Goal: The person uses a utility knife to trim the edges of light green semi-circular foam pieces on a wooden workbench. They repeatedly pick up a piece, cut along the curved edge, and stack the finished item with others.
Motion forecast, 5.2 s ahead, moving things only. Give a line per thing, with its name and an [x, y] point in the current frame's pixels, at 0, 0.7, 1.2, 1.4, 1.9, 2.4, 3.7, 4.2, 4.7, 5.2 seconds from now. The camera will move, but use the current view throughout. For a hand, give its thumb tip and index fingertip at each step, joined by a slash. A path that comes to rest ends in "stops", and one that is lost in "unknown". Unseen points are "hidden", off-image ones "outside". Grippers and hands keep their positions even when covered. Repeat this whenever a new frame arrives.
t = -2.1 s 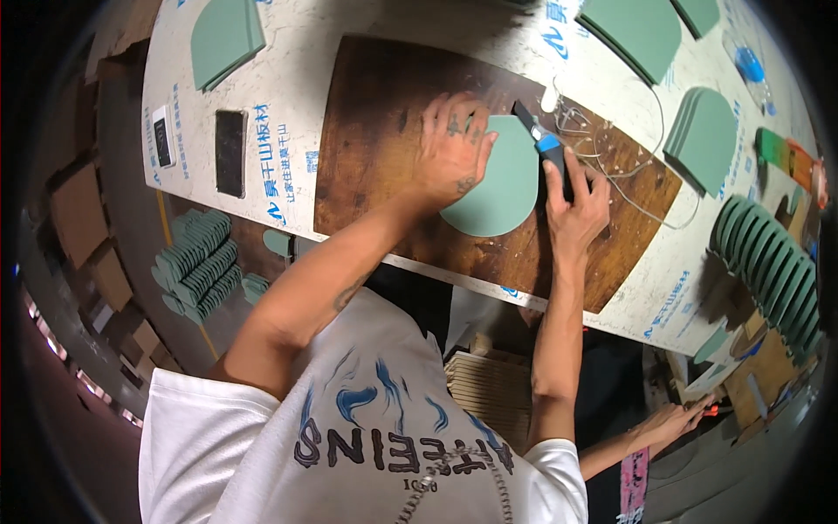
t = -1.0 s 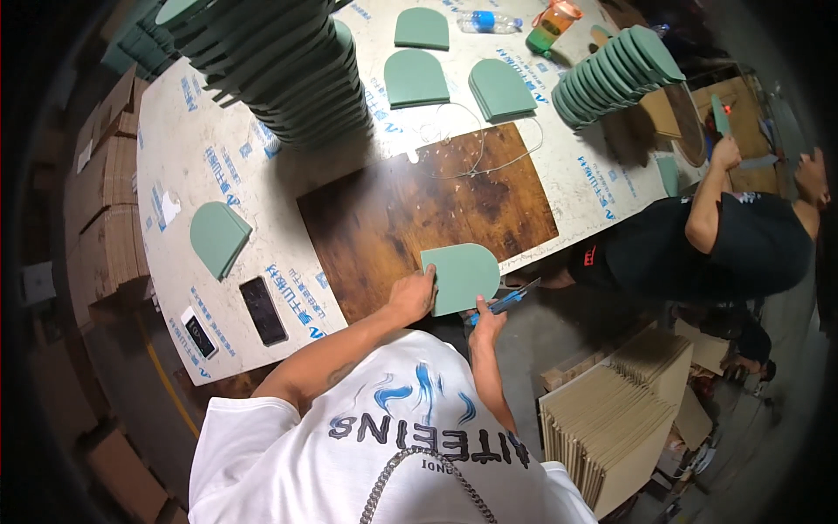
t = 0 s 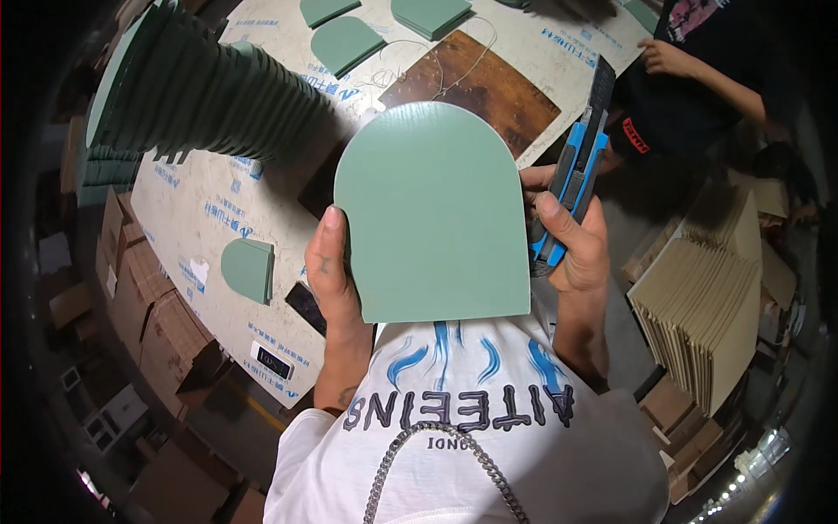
blue and black utility knife: [576, 168] [576, 168] [590, 186] [595, 194] [589, 209] [563, 178] [413, 27] [344, 15] [341, 39] [344, 42]
light green arch-shaped piece: [433, 216] [430, 202] [446, 212] [449, 220] [438, 229] [312, 245] [381, 51] [335, 20] [331, 28] [326, 38]
left hand: [329, 216]/[369, 201] [322, 219]/[357, 197] [341, 210]/[379, 197] [342, 214]/[382, 199] [366, 202]/[407, 197] [386, 199]/[421, 226] [360, 211]/[378, 216] [380, 271]/[396, 277] [364, 280]/[380, 285] [364, 277]/[379, 286]
right hand: [541, 196]/[518, 173] [527, 227]/[507, 177] [535, 257]/[513, 181] [535, 270]/[515, 187] [520, 281]/[492, 209] [520, 201]/[512, 171] [403, 47]/[407, 49] [356, 20]/[354, 17] [355, 42]/[347, 37] [357, 46]/[353, 44]

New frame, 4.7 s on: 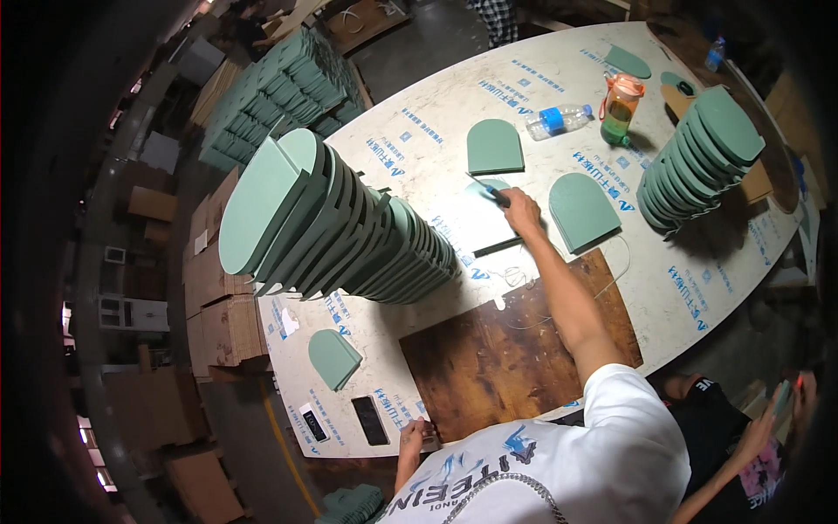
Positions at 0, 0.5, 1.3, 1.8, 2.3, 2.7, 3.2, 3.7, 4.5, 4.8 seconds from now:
blue and black utility knife: [494, 194] [495, 199] [560, 193] [523, 193] [311, 120] [316, 132] [237, 228] [414, 431] [565, 443] [563, 471]
light green arch-shaped piece: [487, 215] [478, 221] [473, 234] stops
light green arch-shaped piece: [257, 206] [257, 206] [257, 206] [257, 206] [261, 194] [248, 220] [204, 283] [327, 340] [477, 382] [507, 403]
left hand: [420, 418]/[431, 425] [421, 416]/[429, 426] [427, 427]/[430, 441] [403, 405]/[414, 406] [406, 414]/[418, 412] [370, 418]/[388, 416] [293, 327]/[332, 314] [309, 368]/[317, 339] [468, 399]/[472, 390] [507, 424]/[514, 435]
right hand: [504, 205]/[500, 194] [505, 210]/[502, 204] [563, 210]/[567, 193] [490, 210]/[490, 215] [292, 163]/[318, 142] [297, 174]/[312, 170] [246, 270]/[261, 265] [381, 435]/[389, 428] [553, 435]/[552, 434] [555, 462]/[555, 460]

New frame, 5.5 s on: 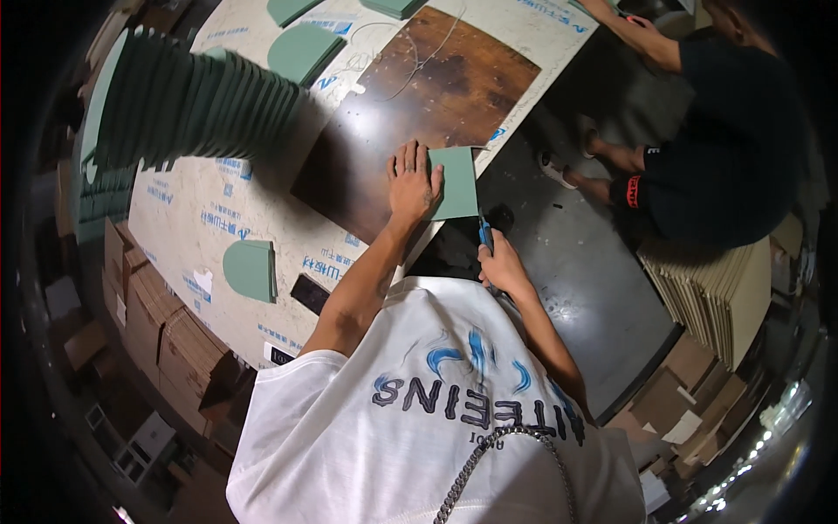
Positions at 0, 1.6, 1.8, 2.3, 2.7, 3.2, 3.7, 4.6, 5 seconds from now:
blue and black utility knife: [484, 236] [488, 227] [493, 212] [510, 190] [512, 241] [488, 236] [492, 241] [493, 250] [488, 217]
light green arch-shaped piece: [439, 183] [436, 184] [442, 187] [433, 184] [431, 193] [437, 199] [436, 201] [433, 205] [433, 196]
left hand: [438, 168]/[422, 146] [435, 168]/[419, 147] [439, 171]/[416, 158] [411, 171]/[418, 169] [437, 227]/[444, 202] [439, 180]/[426, 156] [443, 182]/[424, 159] [440, 185]/[421, 166] [437, 175]/[419, 161]
right hand: [481, 248]/[486, 234] [472, 230]/[477, 224] [475, 209]/[480, 199] [490, 187]/[496, 188] [499, 240]/[499, 241] [484, 240]/[493, 242] [487, 248]/[500, 251] [481, 254]/[485, 251] [470, 214]/[476, 207]

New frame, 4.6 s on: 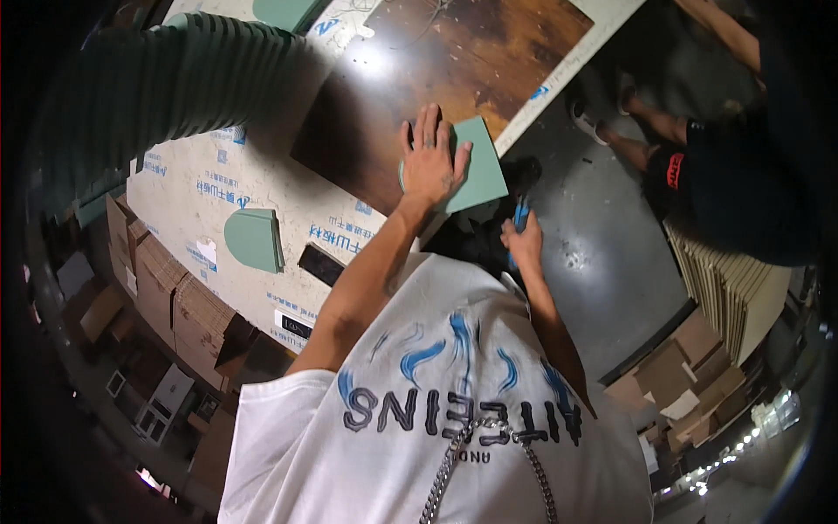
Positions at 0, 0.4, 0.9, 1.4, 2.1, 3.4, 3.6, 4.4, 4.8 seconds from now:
blue and black utility knife: [521, 217] [521, 186] [549, 143] [529, 173] [517, 170] [513, 122] [508, 91] [509, 80] [500, 81]
light green arch-shaped piece: [458, 166] [458, 159] [462, 97] [466, 103] [468, 101] [466, 103] [466, 103] [468, 103] [459, 105]
left hand: [467, 146]/[446, 121] [464, 134]/[443, 115] [411, 122]/[424, 101] [442, 90]/[427, 66] [454, 78]/[430, 57] unknown
right hand: [507, 221]/[512, 217] [501, 182]/[507, 173] [522, 136]/[525, 125] [516, 179]/[535, 166] [516, 186]/[528, 167] [514, 135]/[522, 116] [512, 106]/[518, 87] [521, 93]/[515, 70] [511, 94]/[505, 71]

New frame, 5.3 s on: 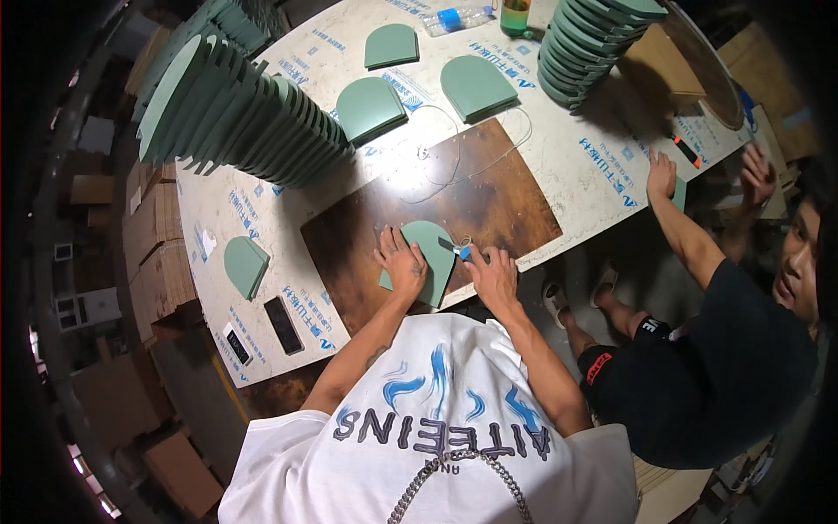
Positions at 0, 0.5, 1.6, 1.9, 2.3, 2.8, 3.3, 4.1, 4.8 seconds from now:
blue and black utility knife: [465, 253] [465, 252] [462, 253] [459, 251] [461, 252] [461, 254] [465, 250] [449, 270] [464, 261]
light green arch-shaped piece: [423, 262] [429, 261] [423, 261] [421, 261] [422, 258] [422, 258] [427, 255] [437, 231] [435, 230]
left hand: [414, 243]/[397, 228] [419, 231]/[407, 217] [413, 242]/[396, 225] [412, 239]/[394, 223] [378, 270]/[363, 260] [377, 285]/[378, 275] [423, 241]/[405, 221] [416, 224]/[407, 205] [418, 226]/[409, 205]
right hand: [469, 265]/[473, 246] [469, 264]/[472, 245] [466, 264]/[469, 246] [465, 263]/[469, 243] [465, 264]/[468, 243] [466, 263]/[468, 244] [467, 262]/[472, 243] [444, 265]/[437, 263] [463, 269]/[457, 280]

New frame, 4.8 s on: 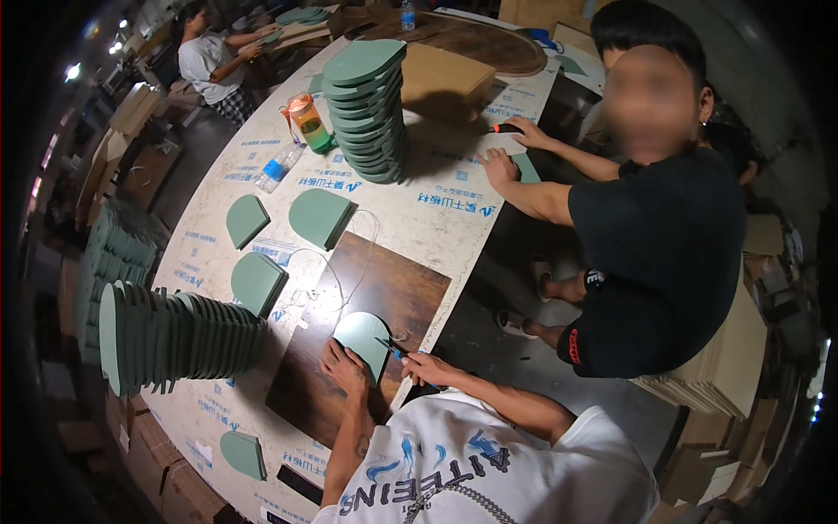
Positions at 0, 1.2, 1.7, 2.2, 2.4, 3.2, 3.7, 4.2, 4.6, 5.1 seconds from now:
blue and black utility knife: [399, 354] [474, 425] [496, 420] [454, 390] [431, 376] [405, 359] [417, 380] [432, 373] [437, 375] [442, 382]
left hand: [349, 351]/[332, 339] [362, 327]/[351, 313] [362, 326]/[351, 310] [364, 331]/[353, 315] [363, 333]/[352, 317] [365, 339]/[354, 322] [367, 334]/[353, 318] [395, 334]/[385, 311] [400, 340]/[398, 326] [413, 342]/[412, 331]
right hand: [402, 360]/[406, 371] [467, 438]/[480, 435] [485, 418]/[487, 416] [449, 395]/[454, 404] [425, 386]/[432, 392] [402, 355]/[397, 370] [418, 381]/[410, 390] [433, 375]/[424, 382] [437, 378]/[430, 381] [444, 378]/[438, 382]

